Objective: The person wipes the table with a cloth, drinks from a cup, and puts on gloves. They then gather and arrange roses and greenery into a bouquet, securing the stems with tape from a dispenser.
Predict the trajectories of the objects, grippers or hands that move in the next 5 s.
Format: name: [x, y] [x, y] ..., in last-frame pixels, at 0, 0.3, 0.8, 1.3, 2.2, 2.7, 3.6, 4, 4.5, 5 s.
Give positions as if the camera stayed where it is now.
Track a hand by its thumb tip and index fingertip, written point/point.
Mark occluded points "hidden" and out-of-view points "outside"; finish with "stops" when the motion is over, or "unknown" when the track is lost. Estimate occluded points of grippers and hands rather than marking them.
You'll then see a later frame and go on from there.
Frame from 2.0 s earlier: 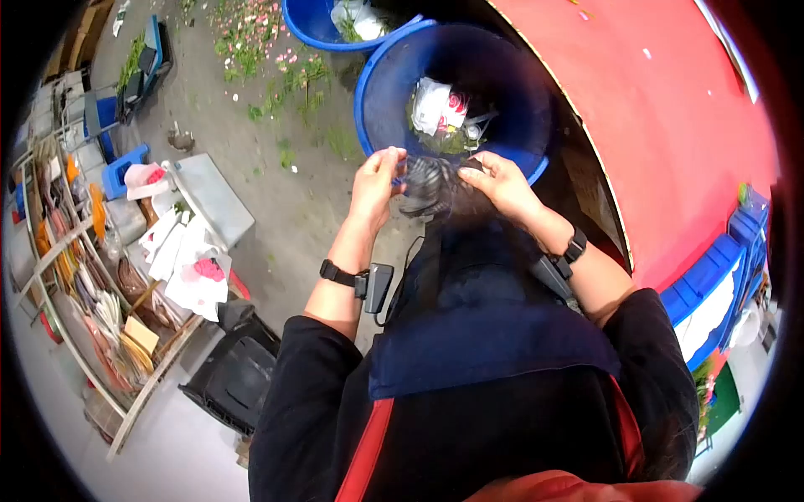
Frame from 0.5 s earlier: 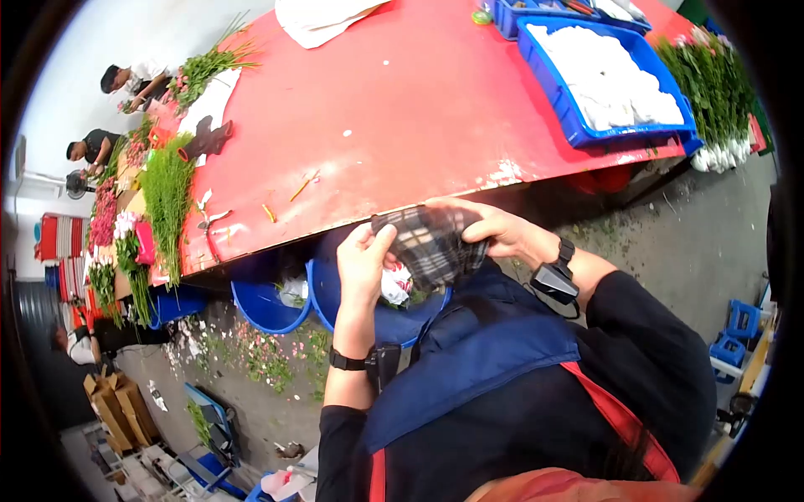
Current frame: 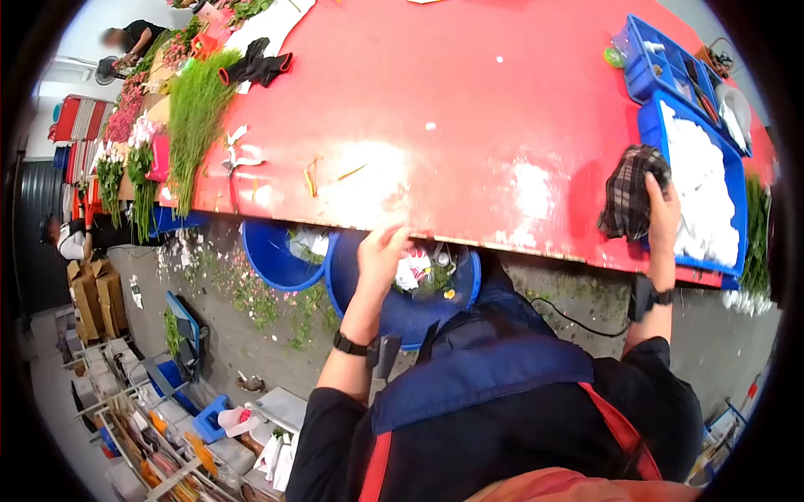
dark plaid cloth: [632, 191] [595, 85] [356, 186] [351, 86] [340, 259] [463, 125] [642, 261] [714, 287] [710, 278] [580, 260]
left hand: [406, 230]/[405, 224] [349, 201]/[345, 197] [329, 237]/[326, 235] [343, 361]/[342, 359] [359, 355]/[358, 350] [390, 334]/[391, 329] [506, 306]/[505, 301] [577, 302]/[575, 299] [584, 303]/[582, 299] [487, 330]/[484, 326]
right hand: [646, 177]/[646, 165] [587, 97]/[596, 79] [371, 209]/[355, 199] [355, 97]/[348, 88] [352, 270]/[343, 265] [461, 154]/[463, 142] [629, 287]/[635, 272] [711, 291]/[712, 287] [701, 285]/[704, 275] [588, 283]/[581, 261]

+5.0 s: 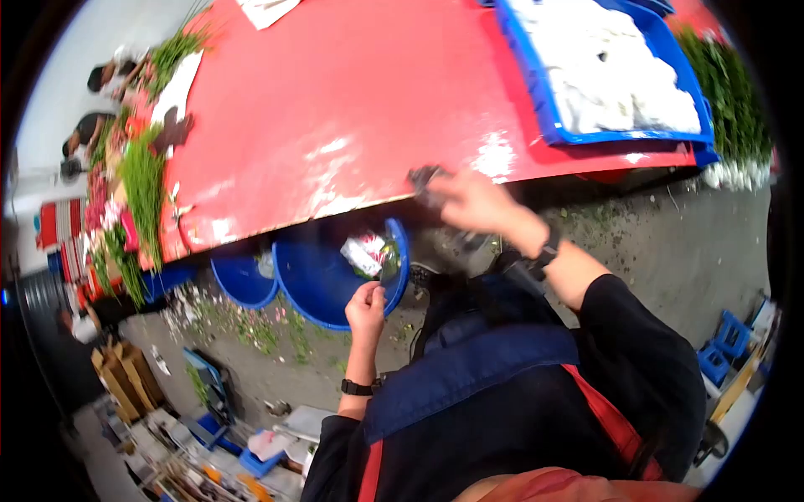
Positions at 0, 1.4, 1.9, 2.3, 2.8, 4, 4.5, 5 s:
dark plaid cloth: [428, 184] [260, 312] [270, 332] [288, 316] [288, 308] [263, 337] [260, 358] [236, 354]
left hand: [380, 287]/[379, 284] [282, 334]/[284, 330] [252, 378]/[260, 350] [298, 321]/[280, 314] [283, 326]/[278, 324] [240, 362]/[240, 345] [239, 359]/[244, 348] [228, 350]/[224, 335]
right hand: [450, 205]/[434, 185] [256, 314]/[254, 317] [293, 320]/[290, 319] [267, 327]/[264, 333] [287, 305]/[280, 303] [282, 328]/[289, 330] [278, 377]/[234, 384] [238, 376]/[225, 382]

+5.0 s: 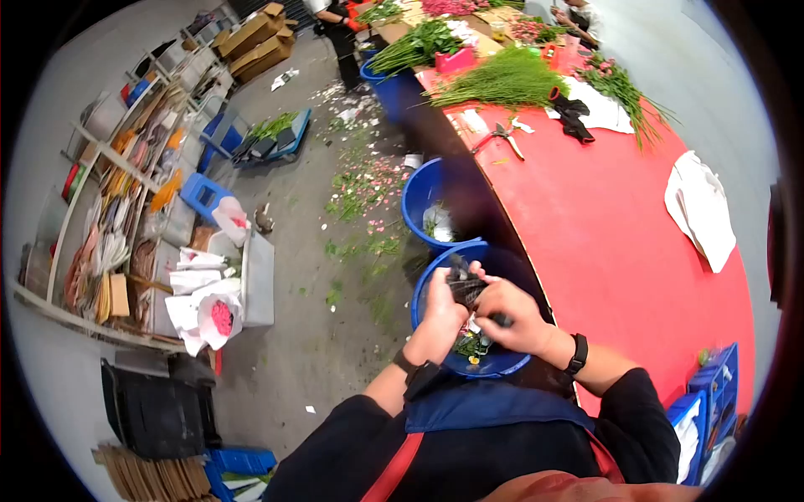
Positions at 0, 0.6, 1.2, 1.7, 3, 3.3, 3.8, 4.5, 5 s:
dark plaid cloth: [470, 290] [508, 300] [485, 335] [480, 335] [586, 326] [640, 342] [640, 405] stops
left hand: [452, 264]/[472, 261] [546, 347]/[523, 344] [518, 367]/[514, 354] [509, 361]/[508, 355] [620, 339]/[612, 336] [667, 337]/[668, 323] [542, 326]/[559, 308] [253, 327]/[253, 327] [278, 219]/[279, 219]
right hand: [481, 323]/[482, 315] [490, 259]/[501, 281] [462, 306]/[467, 313] [457, 308]/[466, 314] [623, 340]/[621, 335] [684, 355]/[686, 354] [611, 407]/[618, 399] [424, 264]/[430, 264] [463, 139]/[474, 152]

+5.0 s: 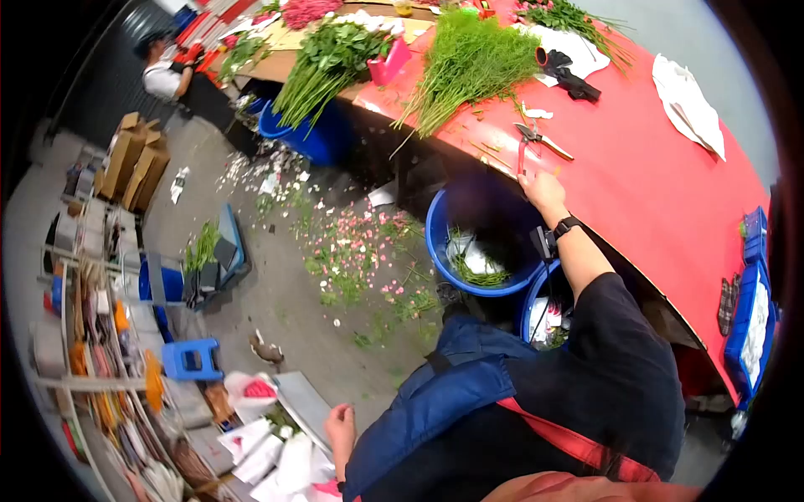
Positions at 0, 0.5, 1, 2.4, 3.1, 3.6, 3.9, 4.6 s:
left hand: [349, 407]/[347, 404] [299, 297]/[299, 299] [281, 150]/[283, 149] [403, 81]/[408, 85] [304, 94]/[300, 80] [304, 99]/[301, 78] [307, 98]/[303, 79] [290, 78]/[286, 81]
right hand: [518, 174]/[532, 183] [534, 142]/[542, 147] [408, 94]/[409, 104] [389, 109]/[401, 115] [394, 108]/[403, 115] [398, 106]/[413, 102] [332, 87]/[341, 87] [317, 91]/[328, 100]

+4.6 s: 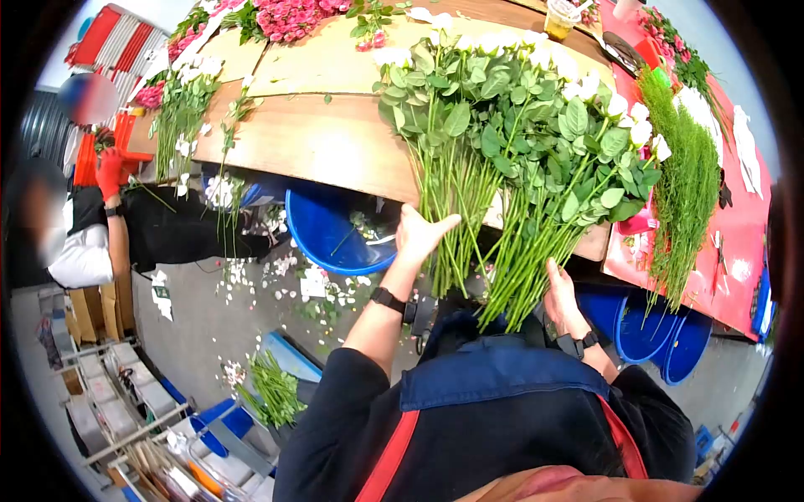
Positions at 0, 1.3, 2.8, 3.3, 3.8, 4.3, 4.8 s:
bunch of long-stemmed pale pink-white roses: [515, 151] [421, 121] [412, 115] stops
sprig of pink spray roses: [372, 24] [372, 24] outside outside outside outside [251, 39]
left hand: [456, 221]/[410, 207] [359, 195]/[316, 175] [357, 194]/[334, 169] [358, 195]/[335, 172] [358, 193]/[333, 174] [359, 196]/[334, 175] [334, 172]/[315, 152]
right hand: [550, 260]/[546, 257] [476, 222]/[479, 212] outside outside outside outside outside

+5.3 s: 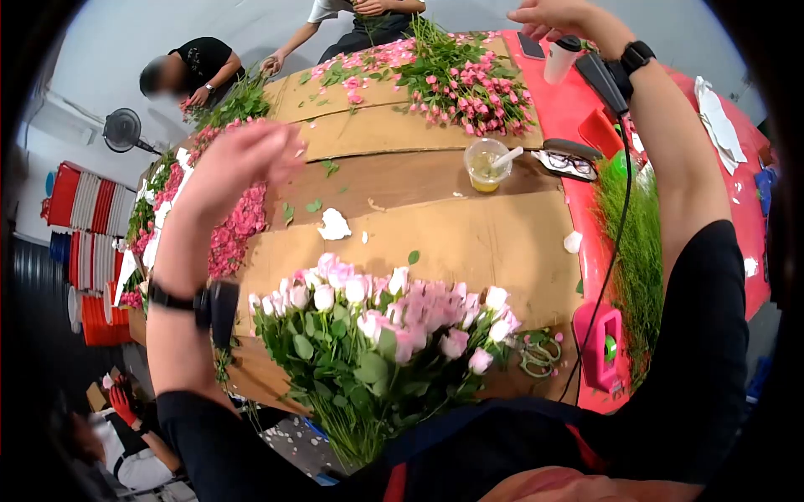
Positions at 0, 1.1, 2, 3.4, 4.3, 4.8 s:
bunch of small pink rosebuds: [467, 82] [454, 110] [472, 67] [570, 357] [556, 317] [555, 304]
pale green-handled scissors: [539, 355] hidden hidden hidden hidden [526, 398]
left hand: [284, 133]/[294, 132] [401, 56]/[411, 63] [480, 15]/[479, 5] [593, 387]/[615, 383] [516, 377]/[525, 366] [514, 403]/[518, 393]
right hand: [515, 16]/[522, 23] [505, 59]/[514, 69] [491, 16]/[483, 9] [542, 407]/[549, 399] [568, 409]/[610, 387] [572, 403]/[595, 374]

